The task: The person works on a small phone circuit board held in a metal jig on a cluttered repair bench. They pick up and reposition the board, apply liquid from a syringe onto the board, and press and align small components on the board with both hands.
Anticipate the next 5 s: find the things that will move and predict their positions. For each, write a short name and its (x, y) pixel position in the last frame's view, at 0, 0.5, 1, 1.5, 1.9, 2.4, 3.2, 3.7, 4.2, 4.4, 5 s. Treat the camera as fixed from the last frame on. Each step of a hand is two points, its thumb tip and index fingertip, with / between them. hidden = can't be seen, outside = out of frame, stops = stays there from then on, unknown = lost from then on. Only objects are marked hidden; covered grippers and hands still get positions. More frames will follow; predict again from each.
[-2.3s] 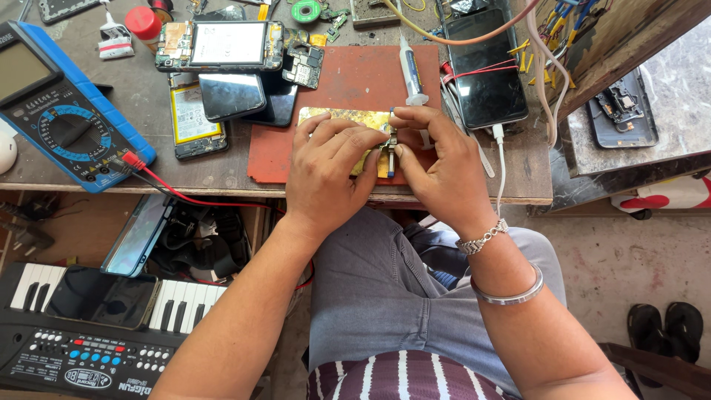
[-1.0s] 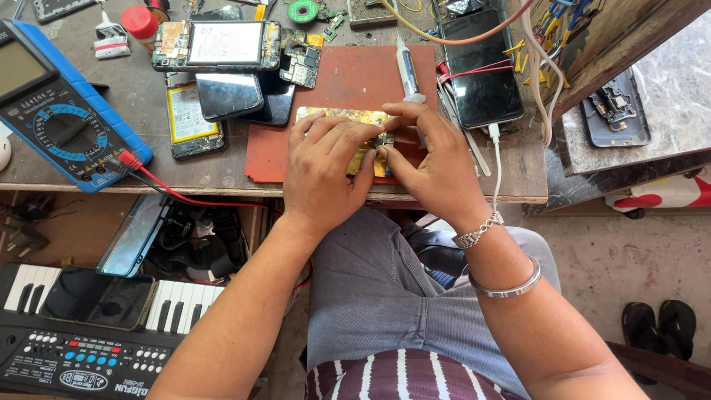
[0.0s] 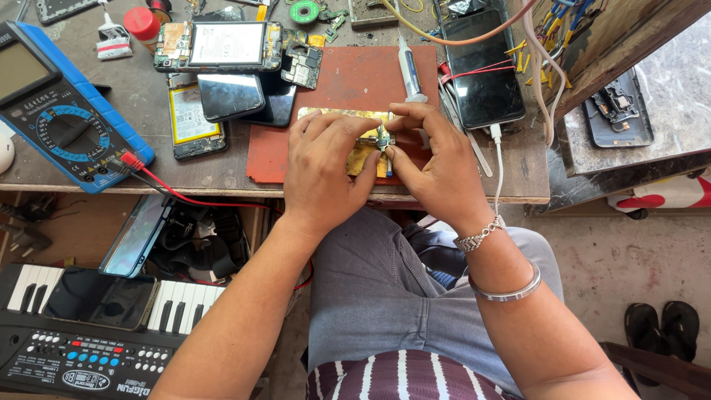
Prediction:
left hand: (376, 153)/(375, 123) (377, 154)/(378, 111) (378, 155)/(377, 111) (379, 154)/(380, 111) (378, 154)/(378, 107) (379, 154)/(371, 90) (375, 153)/(377, 93) (372, 154)/(370, 106) stops
right hand: (392, 150)/(395, 109) (393, 151)/(396, 110) (398, 146)/(403, 107) (398, 148)/(404, 106) (386, 153)/(398, 103) (387, 151)/(394, 104) (379, 141)/(389, 105) (381, 137)/(386, 103) (386, 136)/(388, 104) (400, 127)/(391, 105) (397, 136)/(391, 106)

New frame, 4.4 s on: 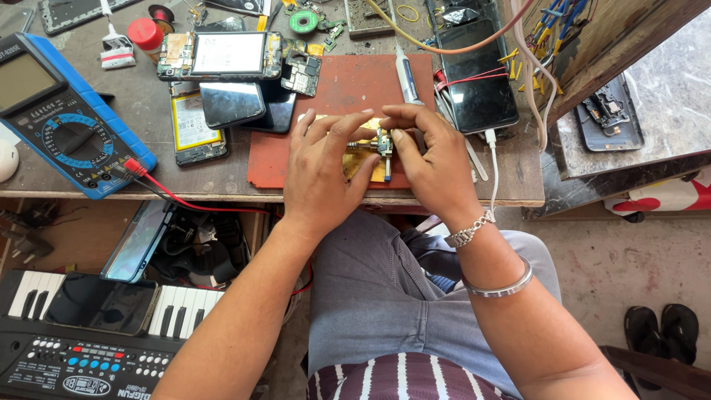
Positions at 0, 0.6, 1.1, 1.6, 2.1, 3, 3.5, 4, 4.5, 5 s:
left hand: (374, 158)/(368, 109) (377, 161)/(369, 112) (377, 159)/(370, 111) (376, 157)/(371, 110) (377, 159)/(376, 104) (376, 156)/(373, 129) (374, 155)/(376, 126) (375, 153)/(376, 116) stops
right hand: (397, 133)/(388, 112) (395, 142)/(389, 113) (390, 156)/(389, 127) (390, 150)/(390, 137) (393, 148)/(393, 124) stops

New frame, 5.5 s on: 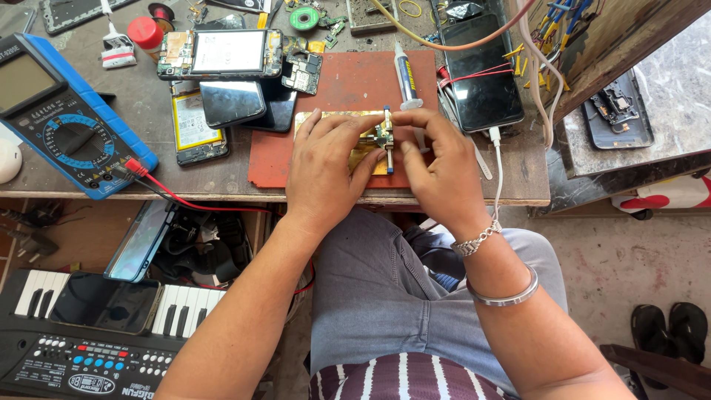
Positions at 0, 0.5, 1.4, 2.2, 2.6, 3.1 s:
left hand: (379, 152)/(379, 116) (381, 153)/(370, 97) (372, 155)/(343, 77) (378, 156)/(350, 82) (350, 147)/(333, 80) (312, 144)/(311, 128)
right hand: (407, 144)/(398, 119) (398, 141)/(392, 123) (376, 147)/(374, 137) (404, 144)/(377, 135) stops

